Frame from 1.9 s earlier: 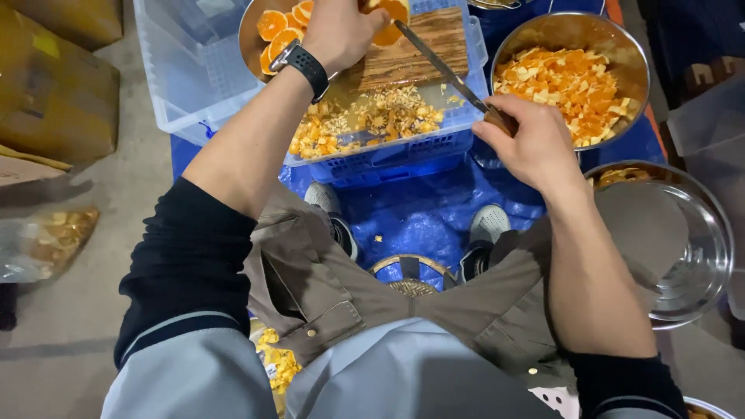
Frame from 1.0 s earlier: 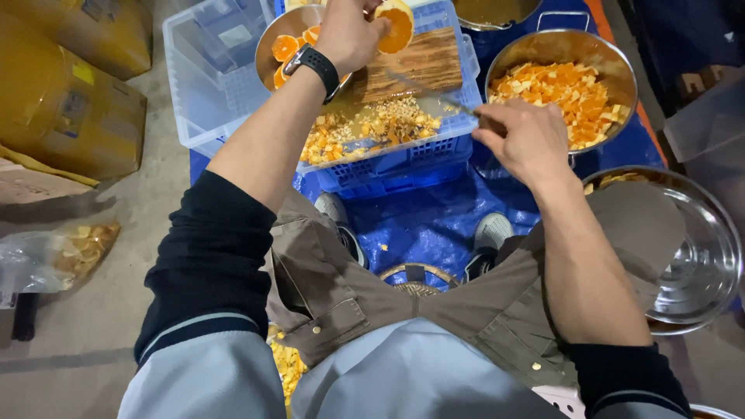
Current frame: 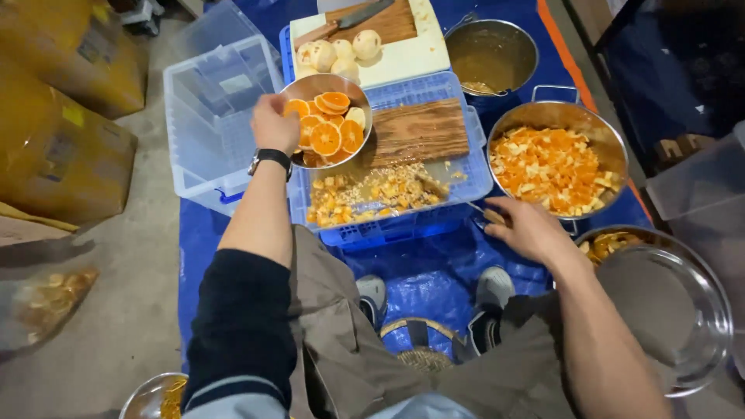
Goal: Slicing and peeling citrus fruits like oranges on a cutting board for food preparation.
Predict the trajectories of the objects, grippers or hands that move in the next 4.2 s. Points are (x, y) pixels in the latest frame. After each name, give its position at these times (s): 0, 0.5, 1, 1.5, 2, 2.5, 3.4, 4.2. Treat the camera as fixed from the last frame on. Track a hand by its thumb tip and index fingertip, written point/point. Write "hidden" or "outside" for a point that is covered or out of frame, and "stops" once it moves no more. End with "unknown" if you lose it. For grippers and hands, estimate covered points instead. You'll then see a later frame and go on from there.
kitchen knife with wooden handle: (471, 206) (444, 181) (448, 194) (454, 174) (441, 166) (444, 150) (432, 168) (423, 163)
peeled orange: (367, 44) (367, 44) (356, 53) (368, 40) (393, 40) (404, 127) (405, 138) (404, 138)
left hand: (301, 118)/(292, 104) (336, 90)/(326, 75) (353, 54)/(353, 37) (357, 41)/(363, 23) (410, 54)/(392, 28) (422, 131)/(402, 112) (409, 132)/(394, 133) (404, 128)/(394, 132)
right hand: (486, 229)/(484, 201) (472, 209)/(470, 188) (474, 222)/(479, 194) (474, 193)/(473, 181) (456, 182)/(457, 173) (459, 192)/(463, 184) (440, 180)/(441, 181) (429, 173)/(431, 193)

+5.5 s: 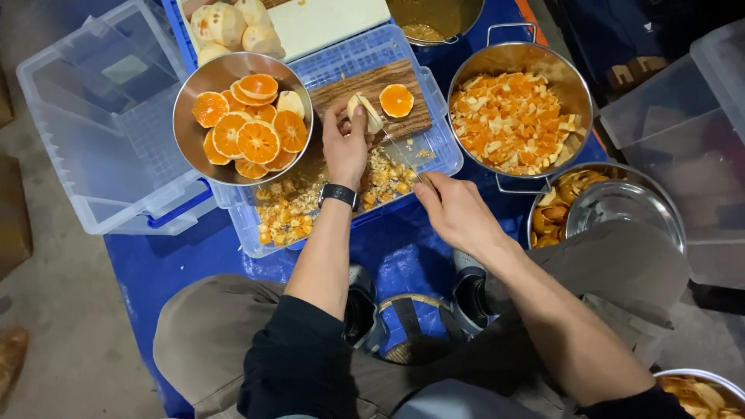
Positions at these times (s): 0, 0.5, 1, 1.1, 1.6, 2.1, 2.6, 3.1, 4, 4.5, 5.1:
kitchen knife with wooden handle: (396, 157) (383, 137) (383, 129) (382, 129) (370, 121) (372, 124) (392, 154) (422, 143) (392, 165) (383, 158) (369, 140)
peeled orange: (363, 114) (361, 112) (362, 111) (362, 112) (361, 113) (360, 112) (355, 116) (352, 125) stops
left hand: (356, 109)/(349, 103) (356, 109)/(347, 103) (354, 105)/(348, 101) (354, 103)/(347, 100) (354, 102)/(346, 100) (353, 102)/(347, 101) (351, 103)/(347, 101) (349, 123)/(338, 114) stops
right hand: (419, 183)/(421, 196) (393, 155)/(399, 170) (389, 149)/(398, 168) (390, 148)/(396, 167) (384, 149)/(391, 165) (388, 156)/(397, 172) (414, 185)/(423, 200) (448, 176)/(453, 199) (411, 192)/(413, 200) (394, 179)/(399, 189) (376, 163)/(381, 178)

